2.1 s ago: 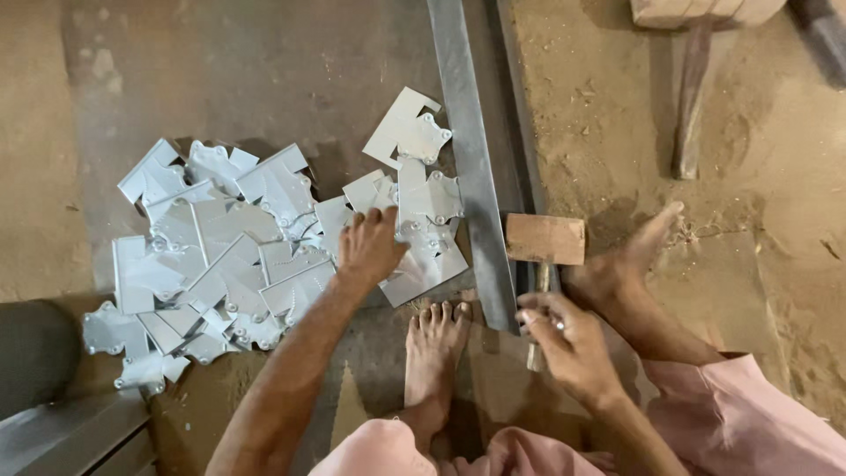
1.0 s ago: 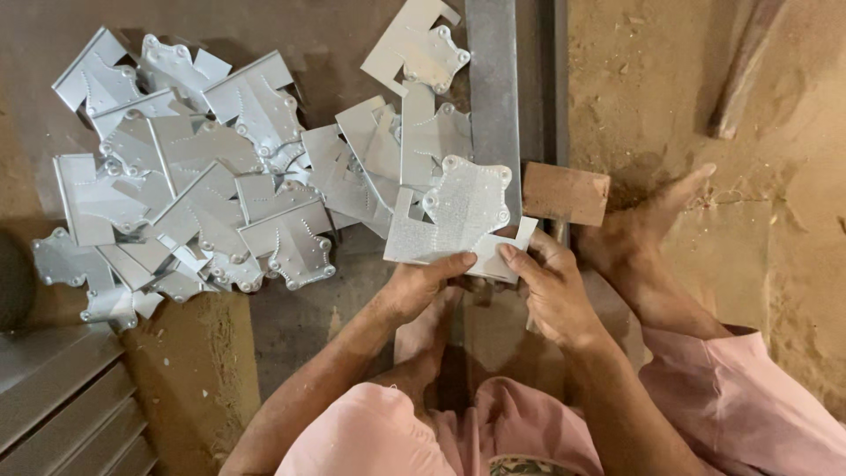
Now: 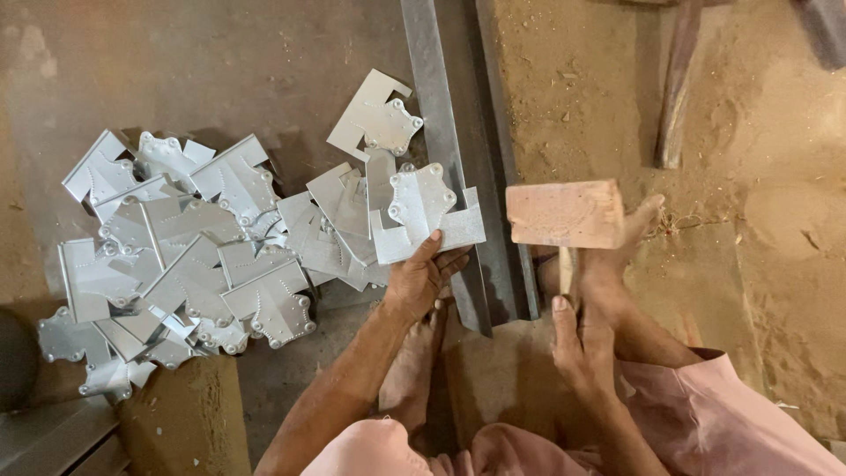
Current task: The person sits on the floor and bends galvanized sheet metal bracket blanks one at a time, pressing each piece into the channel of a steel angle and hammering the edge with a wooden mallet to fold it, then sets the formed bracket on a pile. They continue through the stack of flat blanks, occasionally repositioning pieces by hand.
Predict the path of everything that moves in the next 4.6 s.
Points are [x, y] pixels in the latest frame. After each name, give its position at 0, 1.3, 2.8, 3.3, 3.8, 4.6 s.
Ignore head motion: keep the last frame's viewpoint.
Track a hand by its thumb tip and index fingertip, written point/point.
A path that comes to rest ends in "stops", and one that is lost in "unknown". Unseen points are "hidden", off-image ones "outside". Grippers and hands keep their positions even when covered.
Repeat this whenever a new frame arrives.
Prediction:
small wooden mallet: [566, 234] [532, 250] [551, 243] [540, 223] [626, 220] [526, 237]
galvanized sheet metal bracket: [424, 217] [425, 214] [441, 247] [445, 247] [441, 247] [249, 328]
left hand: [435, 234]/[442, 221] [438, 233]/[442, 224] [447, 219]/[445, 203] [456, 214]/[459, 194] [448, 219]/[451, 201] [272, 287]/[235, 236]
right hand: [559, 302]/[556, 319] [549, 311]/[558, 301] [548, 296]/[538, 321] [546, 281]/[545, 291] [575, 264]/[561, 289] [523, 287]/[516, 303]

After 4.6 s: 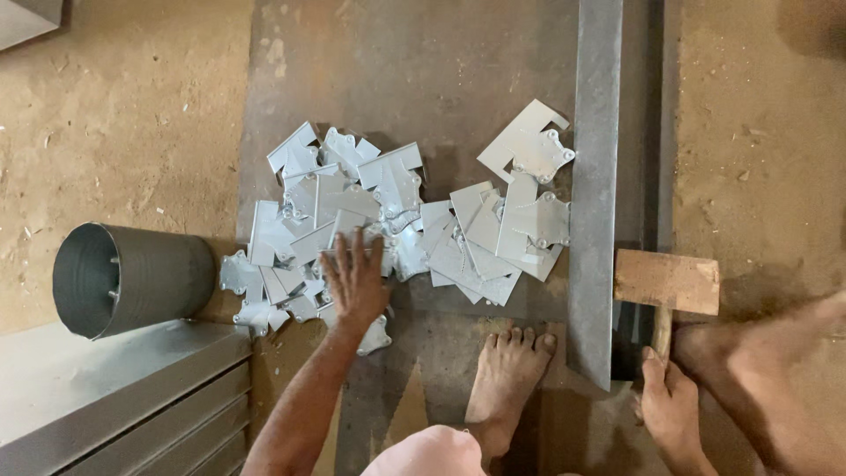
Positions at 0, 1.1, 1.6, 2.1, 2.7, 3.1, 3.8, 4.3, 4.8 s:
small wooden mallet: [665, 300] [666, 297] [661, 296] [678, 287] [810, 269] [770, 234] [784, 345] [745, 282] [666, 298]
galvanized sheet metal bracket: [526, 143] [526, 143] [526, 143] [546, 151] [612, 281] [578, 271] [564, 239] stops
left hand: [395, 283]/[378, 231] [413, 265]/[415, 200] [491, 166]/[466, 142] [503, 179]/[511, 166] [546, 320]/[584, 303] [580, 295]/[597, 277] [569, 263]/[580, 254] [567, 265]/[575, 254] [562, 252]/[572, 243]
right hand: [649, 355]/[635, 369] [651, 350]/[641, 375] [650, 351]/[634, 367] [659, 343]/[649, 366] [698, 325]/[705, 314] [662, 312]/[680, 321] [710, 368]/[707, 353] [715, 345]/[682, 357] [674, 347]/[654, 371]

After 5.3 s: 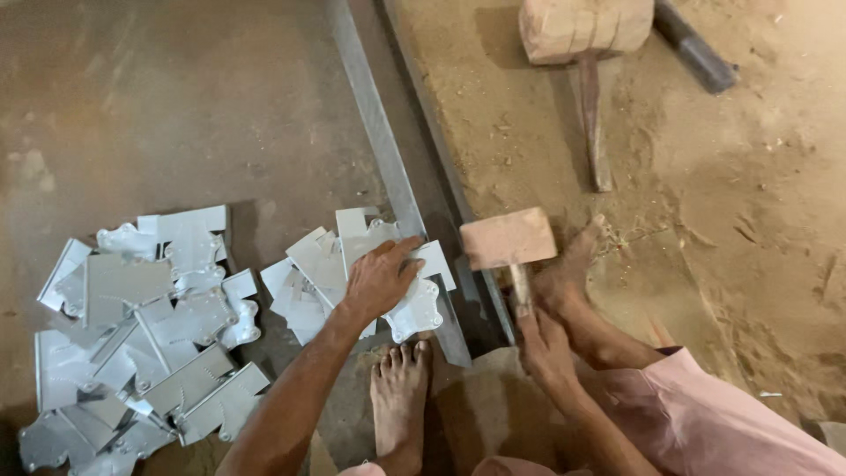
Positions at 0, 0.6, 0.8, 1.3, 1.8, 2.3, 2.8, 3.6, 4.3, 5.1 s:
small wooden mallet: [513, 257] [551, 238] [490, 255] [487, 268] [488, 267] [486, 268] [489, 264] hidden hidden [531, 250]
galvanized sheet metal bracket: [414, 288] [412, 271] [409, 257] [337, 289] [199, 319] stops
galvanized sheet metal bracket: [320, 262] [320, 262] [320, 262] [320, 262] [320, 262] [320, 262] [313, 237] [350, 245] [392, 255] [393, 254]
galvanized sheet metal bracket: [364, 235] [364, 235] [364, 235] [364, 235] [364, 235] [364, 235] [364, 235] [330, 258] stops
left hand: [410, 269]/[407, 248] [417, 259]/[413, 237] [420, 252]/[414, 236] [322, 259]/[321, 247] [343, 264]/[315, 269] [371, 244]/[335, 229] [344, 236]/[336, 224] [292, 237]/[288, 234] [431, 299]/[435, 280] [403, 271]/[409, 257]
right hand: [525, 310]/[518, 325] [509, 285]/[498, 298] [492, 291]/[485, 313] [492, 315]/[491, 341] [492, 312]/[494, 337] [490, 309]/[491, 336] [492, 305]/[486, 323] [359, 371]/[366, 347] [381, 301]/[393, 292] [534, 314]/[535, 318]

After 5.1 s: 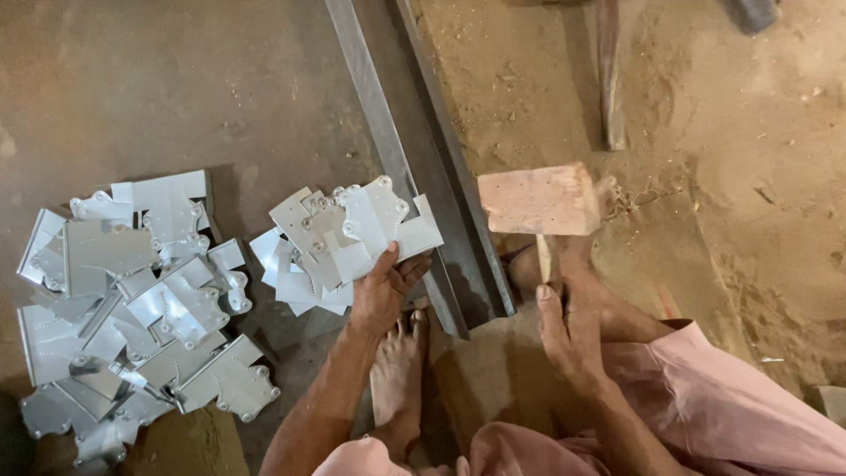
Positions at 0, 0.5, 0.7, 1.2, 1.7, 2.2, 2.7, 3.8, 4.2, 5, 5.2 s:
small wooden mallet: [541, 222] [521, 207] [525, 237] [551, 221] [714, 255] [525, 237] [597, 214] [488, 246] [486, 247] [485, 247] [497, 241]
galvanized sheet metal bracket: [383, 230] [389, 228] [391, 229] [389, 228] [401, 259] [404, 260] [407, 261] [144, 351] stops
galvanized sheet metal bracket: [312, 231] [312, 231] [312, 231] [312, 231] [312, 231] [312, 231] [312, 231] [337, 229] [325, 201] [312, 162] [312, 162]
galvanized sheet metal bracket: hidden hidden hidden hidden hidden hidden hidden hidden [330, 223] [307, 243] [368, 216]
left hand: [396, 247]/[403, 231] [397, 245]/[406, 232] [399, 244]/[409, 232] [392, 242]/[400, 230] [396, 237]/[396, 220] [413, 235]/[410, 211] [419, 234]/[413, 210] [325, 272]/[312, 242] [294, 235]/[296, 231] [319, 257]/[320, 250] [371, 241]/[374, 230]
right hand: [542, 295]/[542, 298] [517, 279]/[515, 288] [506, 291]/[505, 292] [531, 273]/[520, 302] [611, 252]/[603, 253] [533, 293]/[530, 290] [561, 272]/[530, 284] [492, 286]/[492, 313] [490, 292]/[483, 308] [489, 283]/[489, 307] [503, 286]/[502, 309]

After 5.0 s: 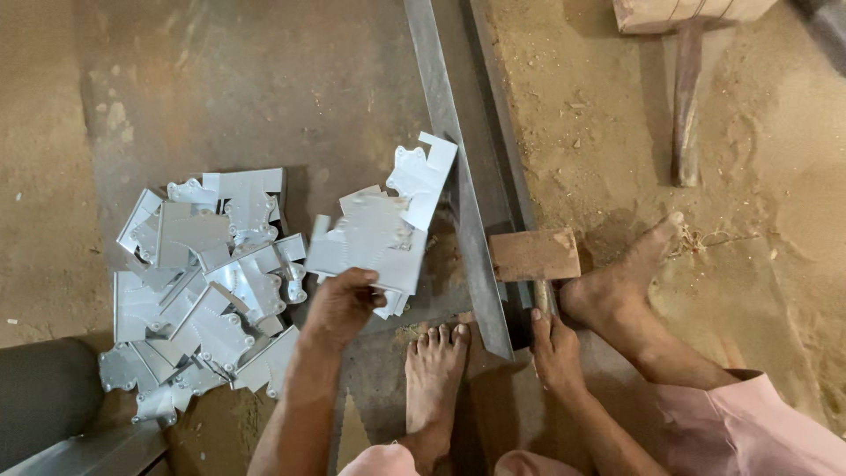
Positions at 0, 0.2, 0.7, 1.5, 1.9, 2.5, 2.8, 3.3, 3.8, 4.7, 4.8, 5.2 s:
small wooden mallet: [537, 271] [550, 266] [643, 280] [551, 231] [548, 255] [756, 288] [652, 236] [549, 242] [538, 268] [496, 273] stops
galvanized sheet metal bracket: [422, 178] [422, 178] [422, 178] [422, 178] [422, 178] [422, 178] [422, 178] [422, 178] [422, 178] [354, 190] [373, 201] [409, 198]
galvanized sheet metal bracket: [369, 246] [428, 226] [442, 229] [440, 229] [433, 219] [459, 269] [460, 269] [455, 270] [255, 271] [264, 277] stops
galvanized sheet metal bracket: hidden [376, 229] [376, 229] [376, 229] [376, 229] [376, 229] [376, 229] [376, 229] [376, 229] [331, 243] [328, 246] [310, 244]
left hand: [379, 260]/[380, 254] [428, 251]/[431, 241] [460, 242]/[467, 233] [455, 245]/[461, 236] [443, 249]/[453, 244] [466, 246]/[469, 221] [470, 244]/[472, 222] [454, 245]/[457, 224] [300, 232]/[282, 219] [333, 248]/[333, 231] [326, 257]/[330, 239] [308, 265]/[316, 257]
right hand: [538, 308]/[534, 332] [552, 313]/[548, 336] [587, 307]/[580, 314] [555, 272]/[549, 305] [555, 297]/[549, 328] [632, 328]/[619, 331] [600, 297]/[582, 315] [551, 291]/[547, 321] [521, 316]/[534, 321] [513, 253]/[515, 244] [524, 253]/[526, 245] [535, 311]/[548, 319]

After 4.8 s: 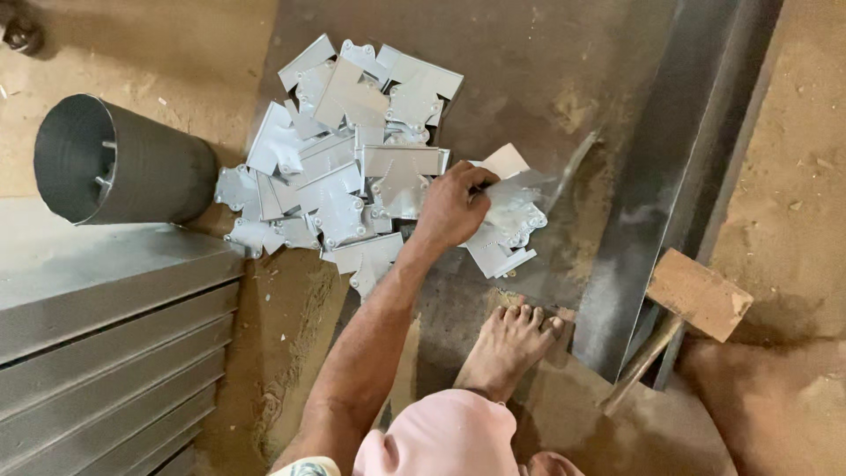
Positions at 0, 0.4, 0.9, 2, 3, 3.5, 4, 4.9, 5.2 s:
small wooden mallet: [685, 311] [685, 311] [695, 313] outside outside [774, 317] outside [713, 305] [715, 309]
galvanized sheet metal bracket: [572, 165] [593, 178] stops
galvanized sheet metal bracket: [513, 189] [518, 182] [606, 169] [629, 226] [612, 279] [609, 282] [618, 282] [365, 221] [365, 221]
left hand: [484, 195]/[497, 179] [474, 196]/[489, 193] [556, 206]/[531, 163] [628, 244]/[640, 243] [613, 252]/[618, 237] [635, 260]/[639, 242] [641, 264]/[647, 241] [493, 170]/[465, 127] [494, 137]/[479, 133]
right hand: [755, 314]/[739, 301] [667, 360]/[669, 373] [639, 371]/[636, 371] [777, 396]/[744, 390] [797, 389]/[758, 399] [721, 382]/[709, 385] [776, 373]/[727, 380] [653, 347]/[638, 364] [653, 347]/[639, 365]

